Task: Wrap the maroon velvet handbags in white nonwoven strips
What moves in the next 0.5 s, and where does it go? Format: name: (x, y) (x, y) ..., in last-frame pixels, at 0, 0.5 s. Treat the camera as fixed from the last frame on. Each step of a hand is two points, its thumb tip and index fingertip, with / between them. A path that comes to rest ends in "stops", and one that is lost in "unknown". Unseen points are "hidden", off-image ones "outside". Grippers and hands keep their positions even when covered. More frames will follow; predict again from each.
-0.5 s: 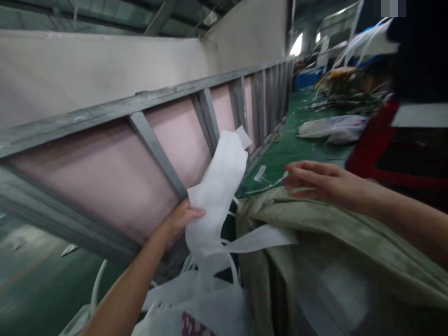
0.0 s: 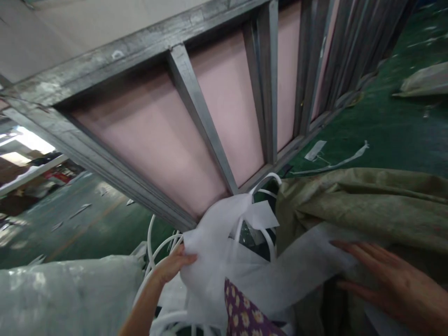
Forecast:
white nonwoven strip: (216, 250) (168, 252)
left hand: (198, 256)/(200, 246) (143, 239)/(149, 242)
right hand: (335, 277)/(322, 241) (305, 277)/(284, 274)

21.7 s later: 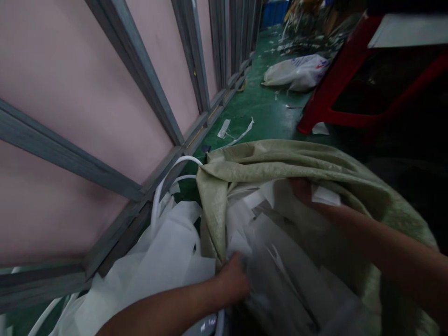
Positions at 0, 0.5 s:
olive green woven sack: (308, 229) (296, 221)
left hand: (241, 290)/(241, 287) outside

